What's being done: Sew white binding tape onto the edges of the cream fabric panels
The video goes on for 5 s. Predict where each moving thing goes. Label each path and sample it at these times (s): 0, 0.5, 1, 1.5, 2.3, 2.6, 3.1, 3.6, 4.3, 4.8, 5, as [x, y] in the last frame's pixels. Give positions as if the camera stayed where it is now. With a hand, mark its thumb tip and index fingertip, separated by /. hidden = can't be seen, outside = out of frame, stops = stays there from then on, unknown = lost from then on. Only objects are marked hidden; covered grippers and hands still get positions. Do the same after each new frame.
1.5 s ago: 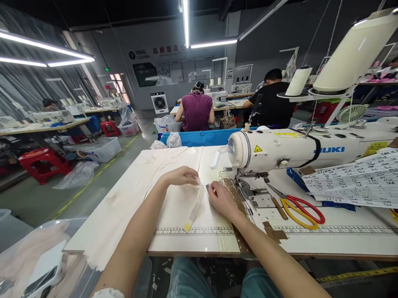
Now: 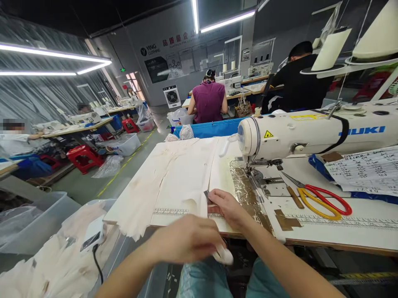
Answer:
cream fabric panel with bound edge: [200, 195] [221, 211] [223, 208] [217, 182] [216, 178] [216, 178] [216, 179] [215, 176] stops
small gray metal blade: [208, 196] [244, 214] [289, 237] [228, 190] [228, 195] [230, 195] [229, 197] [229, 197] [229, 198] [229, 195] [228, 193]
left hand: [219, 251]/[228, 256] [219, 192]/[225, 187] [219, 211]/[226, 199] [217, 206]/[224, 195] [216, 205]/[224, 196] [216, 205]/[224, 196] [216, 204]/[225, 197] [215, 201]/[225, 196] [216, 205]/[225, 199] [214, 199]/[224, 193] [216, 201]/[225, 196]
right hand: [206, 193]/[211, 201] [240, 273]/[242, 297] [283, 244]/[286, 248] [229, 191]/[230, 192] [229, 196]/[228, 197] [232, 197]/[231, 196] [229, 199]/[229, 202] [229, 200]/[229, 200] [230, 200]/[230, 202] [230, 197]/[229, 198] [229, 194]/[228, 195]

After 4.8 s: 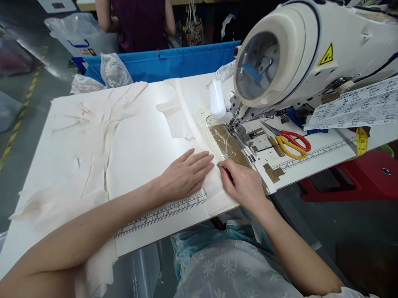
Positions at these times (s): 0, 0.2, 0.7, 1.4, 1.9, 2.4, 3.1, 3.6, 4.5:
cream fabric panel with bound edge: [195, 144] [195, 146] [195, 146] [195, 145] [195, 144] [189, 133] [188, 136] stops
small gray metal blade: [220, 166] [218, 165] [221, 166] [225, 167] [224, 172] [222, 168] [217, 163] [222, 166] [235, 184]
left hand: [204, 178]/[212, 166] [207, 181]/[215, 169] [209, 182]/[214, 169] [210, 186]/[215, 171] [211, 190]/[218, 173] [207, 177]/[208, 161] [207, 181]/[214, 168] [209, 185]/[215, 170] [208, 186]/[216, 171]
right hand: [223, 169]/[220, 168] [222, 167]/[218, 166] [227, 168]/[223, 167] [230, 170]/[226, 167] [228, 174]/[224, 172] [228, 171]/[223, 171] [220, 164]/[217, 164] [227, 167]/[223, 164] [240, 187]/[235, 187]

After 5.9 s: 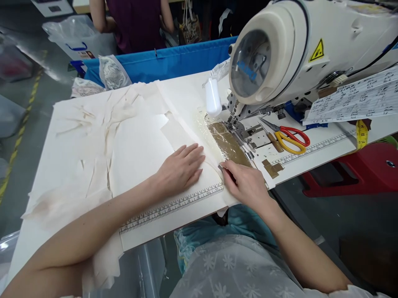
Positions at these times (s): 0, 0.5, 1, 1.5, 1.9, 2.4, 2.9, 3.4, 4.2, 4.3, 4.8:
cream fabric panel with bound edge: [177, 128] [178, 131] [178, 132] [181, 132] [181, 132] [176, 128] [176, 129] [178, 128] [181, 127] [181, 127] [187, 129]
small gray metal blade: [220, 167] [218, 164] [233, 176] [227, 172] [236, 183] [224, 165] [222, 166] [229, 171] [237, 180] stops
left hand: [202, 171]/[206, 158] [207, 183]/[214, 169] [207, 183]/[215, 170] [209, 188]/[221, 173] [208, 187]/[220, 174] [209, 183]/[216, 171] [210, 184]/[217, 171] [211, 189]/[222, 175] [211, 189]/[223, 177] [210, 189]/[224, 177] [211, 190]/[228, 179]
right hand: [226, 171]/[222, 171] [223, 166]/[220, 165] [237, 177]/[234, 178] [231, 174]/[227, 174] [242, 185]/[237, 188] [229, 167]/[224, 166] [226, 169]/[224, 170] [233, 173]/[229, 173] [243, 182]/[238, 185] stops

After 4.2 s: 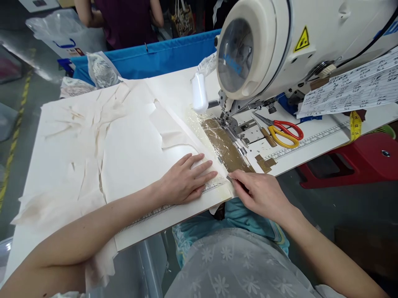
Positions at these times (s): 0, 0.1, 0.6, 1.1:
cream fabric panel with bound edge: [170, 126] [170, 125] [176, 127] [178, 128]

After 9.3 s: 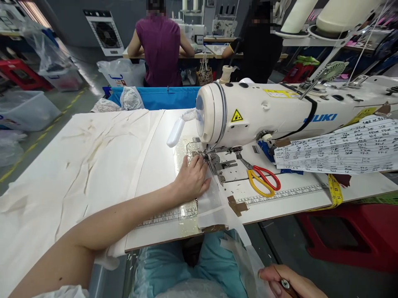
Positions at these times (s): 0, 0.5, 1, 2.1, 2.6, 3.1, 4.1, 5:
wooden-handled awl: hidden hidden [282, 259] [244, 220] [236, 229] [242, 235] [249, 238] [225, 192]
sheer cream fabric panel: [218, 207] [218, 205] [221, 199] [221, 200] [217, 196] [213, 193] [216, 193] [206, 173]
left hand: [210, 178]/[206, 162] [210, 181]/[210, 170] [209, 179]/[210, 169] [208, 175]/[208, 167] [204, 176]/[207, 168] [205, 180]/[209, 168] [204, 170]/[208, 167] [207, 164]/[206, 166]

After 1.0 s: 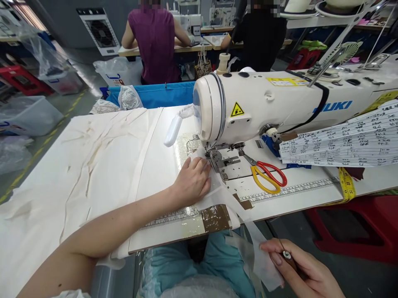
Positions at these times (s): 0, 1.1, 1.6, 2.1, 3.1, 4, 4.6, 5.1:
wooden-handled awl: [290, 261] [249, 220] [241, 229] [247, 236] [254, 241] [228, 190] [225, 189] [225, 187]
sheer cream fabric panel: [224, 199] [224, 200] [219, 195] [215, 192] [218, 192] [208, 172] stops
left hand: [211, 178]/[212, 167] [209, 173]/[209, 165] [205, 175]/[209, 166] [207, 178]/[211, 167] [205, 169]/[210, 166] [208, 162]/[207, 164] stops
right hand: [269, 253]/[260, 248] [238, 216]/[228, 209] [231, 223]/[222, 215] [236, 231]/[226, 224] [239, 238]/[221, 225] [226, 183]/[220, 174] [224, 182]/[218, 173] [223, 181]/[218, 172]

